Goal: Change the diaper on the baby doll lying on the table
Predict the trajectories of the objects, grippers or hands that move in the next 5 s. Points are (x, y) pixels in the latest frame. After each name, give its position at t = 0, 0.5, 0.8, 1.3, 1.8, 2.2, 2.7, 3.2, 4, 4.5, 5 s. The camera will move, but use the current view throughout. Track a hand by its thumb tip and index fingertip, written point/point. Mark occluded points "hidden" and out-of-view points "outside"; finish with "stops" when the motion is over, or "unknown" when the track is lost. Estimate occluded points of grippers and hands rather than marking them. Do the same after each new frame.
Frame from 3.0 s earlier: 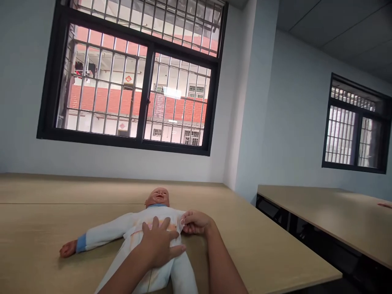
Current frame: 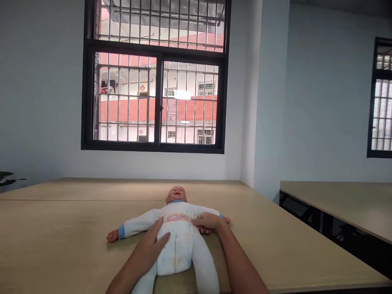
white diaper with pastel print: (175, 243) (176, 241) (176, 242) (176, 241) (176, 241) (176, 240) (173, 241) (171, 240) stops
left hand: (168, 230)/(164, 217) (170, 233)/(170, 222) (170, 232)/(171, 230) (170, 232)/(169, 229) (169, 232)/(172, 225) (162, 245)/(162, 237) (158, 253)/(160, 254) (162, 236)/(155, 245) (154, 244)/(158, 248) (134, 281)/(143, 247) (151, 272)/(151, 254)
right hand: (191, 219)/(200, 228) (189, 216)/(200, 227) (190, 214)/(199, 225) (190, 214)/(199, 226) (189, 214)/(199, 226) (190, 214)/(199, 224) (189, 239)/(193, 246) (184, 230)/(193, 238) (188, 244)/(190, 236) (165, 266)/(163, 227) (171, 279)/(181, 221)

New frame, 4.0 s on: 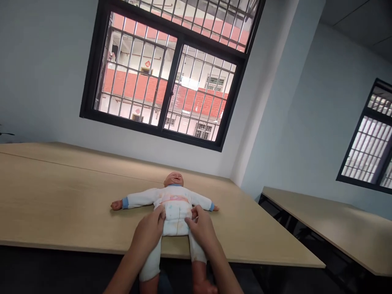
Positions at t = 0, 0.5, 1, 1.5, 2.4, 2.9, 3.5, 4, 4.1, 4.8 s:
left hand: (162, 216)/(164, 220) (144, 241)/(152, 217) (160, 236)/(159, 223) (162, 225)/(159, 229) (166, 224)/(165, 205) (152, 240)/(151, 221) (152, 245)/(146, 226) stops
right hand: (190, 220)/(192, 214) (169, 234)/(170, 204) (174, 244)/(185, 202) (191, 230)/(190, 207) (180, 230)/(181, 206) (199, 234)/(197, 225) stops

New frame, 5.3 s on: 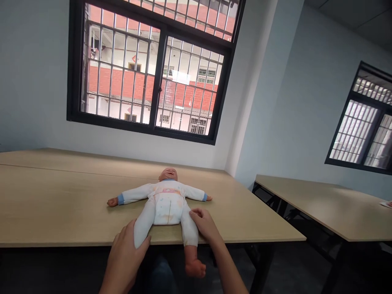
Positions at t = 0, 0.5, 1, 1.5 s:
left hand: (145, 234)/(141, 218) (147, 230)/(143, 219) (162, 191)/(160, 195) (161, 191)/(160, 195)
right hand: (190, 212)/(189, 214) (180, 192)/(184, 196) stops

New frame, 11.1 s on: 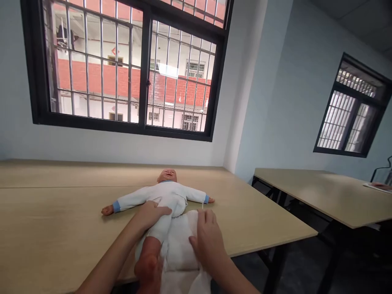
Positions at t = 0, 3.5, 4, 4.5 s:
baby doll in white onesie: (166, 198) (179, 205) (176, 206) (174, 206)
white diaper with pastel print: (182, 245) (192, 267) (180, 273) (180, 273)
left hand: (172, 209)/(163, 215) (184, 220)/(174, 226) (163, 233)/(169, 220) (146, 233)/(154, 213)
right hand: (196, 236)/(197, 216) (169, 236)/(167, 221) (191, 214)/(189, 210) (195, 228)/(190, 208)

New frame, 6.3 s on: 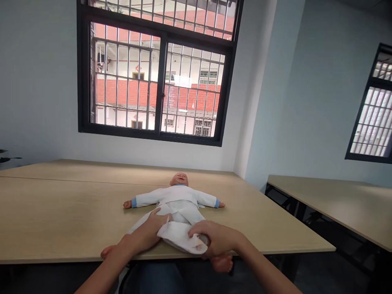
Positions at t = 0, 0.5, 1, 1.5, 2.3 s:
white diaper with pastel print: (182, 234) (179, 210) (174, 208) (171, 206) (178, 207)
left hand: (168, 228)/(172, 231) (166, 214)/(175, 210) unknown
right hand: (204, 255)/(189, 240) (194, 215)/(188, 219) unknown

